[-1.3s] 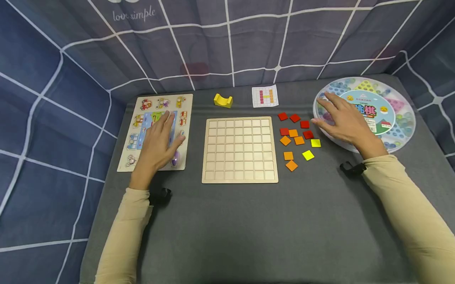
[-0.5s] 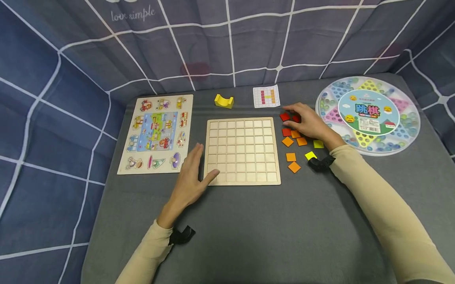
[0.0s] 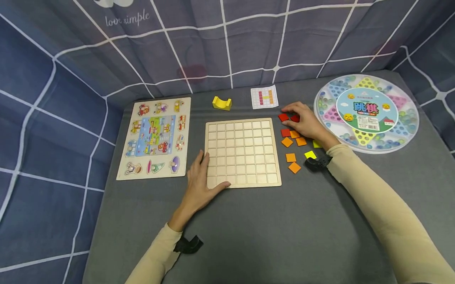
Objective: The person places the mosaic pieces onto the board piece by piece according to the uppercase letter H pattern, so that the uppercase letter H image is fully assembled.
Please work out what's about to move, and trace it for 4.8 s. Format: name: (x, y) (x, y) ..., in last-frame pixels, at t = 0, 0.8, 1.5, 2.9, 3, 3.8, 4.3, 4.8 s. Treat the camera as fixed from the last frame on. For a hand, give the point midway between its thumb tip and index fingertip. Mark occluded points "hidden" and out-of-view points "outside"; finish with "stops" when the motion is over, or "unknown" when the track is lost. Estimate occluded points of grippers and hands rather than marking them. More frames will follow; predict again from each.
red square mosaic tile: (284, 117) (284, 117) (282, 117) (282, 118) (282, 118) (283, 117) (284, 113) (267, 114)
right hand: (282, 116) (283, 116) (282, 117) (282, 117) (282, 117) (283, 116) (284, 111) (267, 114)

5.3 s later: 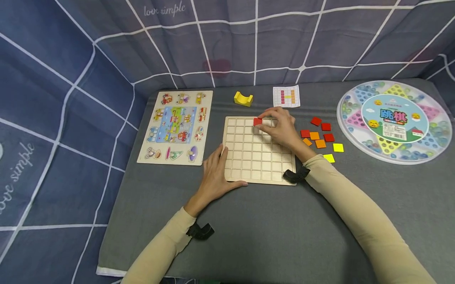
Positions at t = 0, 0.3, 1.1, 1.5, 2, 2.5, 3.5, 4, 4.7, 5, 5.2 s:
red square mosaic tile: (258, 121) (254, 124) (247, 127) stops
right hand: (257, 122) (253, 125) (246, 128) (246, 128) (247, 129) (247, 130) (247, 130) (247, 130) (260, 124) (286, 126) (295, 129)

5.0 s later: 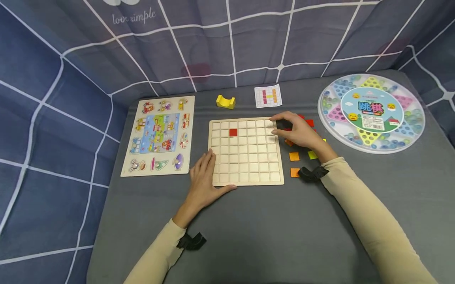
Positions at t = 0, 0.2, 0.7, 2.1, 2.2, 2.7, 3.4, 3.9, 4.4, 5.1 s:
red square mosaic tile: (289, 131) (289, 131) (289, 131) (287, 131) (287, 131) (287, 131) (285, 131) (280, 130) (250, 136) (233, 139)
right hand: (270, 126) (279, 129) (285, 131) (285, 132) (285, 132) (284, 131) (283, 132) (278, 131) (249, 137) (229, 140)

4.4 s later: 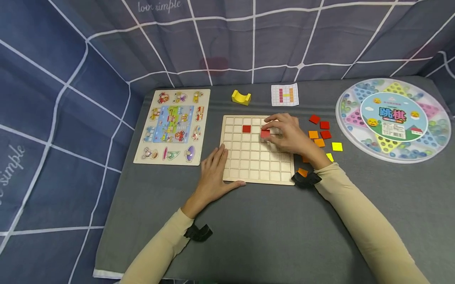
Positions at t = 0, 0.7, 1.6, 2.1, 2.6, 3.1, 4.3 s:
red square mosaic tile: (265, 134) (247, 136) stops
right hand: (263, 135) (243, 137) (243, 138) (242, 137) (243, 137) (243, 137) (305, 121)

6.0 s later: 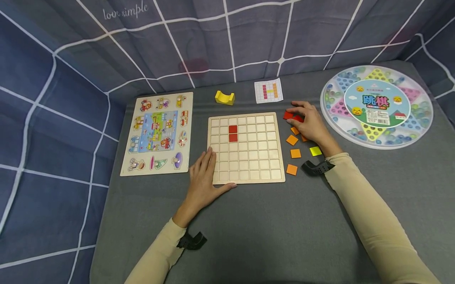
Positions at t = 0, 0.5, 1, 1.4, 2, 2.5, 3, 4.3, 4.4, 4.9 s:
red square mosaic tile: (288, 115) (288, 116) (287, 115) (288, 115) (286, 115) (269, 120) (233, 140) (232, 146) stops
right hand: (287, 114) (288, 114) (288, 114) (287, 114) (286, 114) (268, 120) (232, 141) (228, 146) stops

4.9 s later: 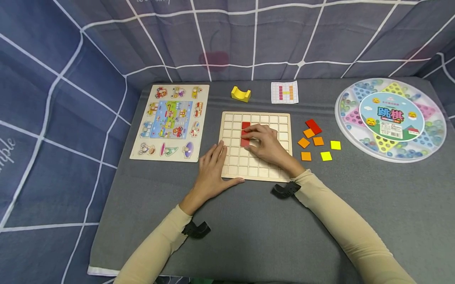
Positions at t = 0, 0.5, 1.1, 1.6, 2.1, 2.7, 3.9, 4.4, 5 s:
right hand: (242, 142) (241, 142) (242, 143) (248, 138) (297, 120) (304, 120) stops

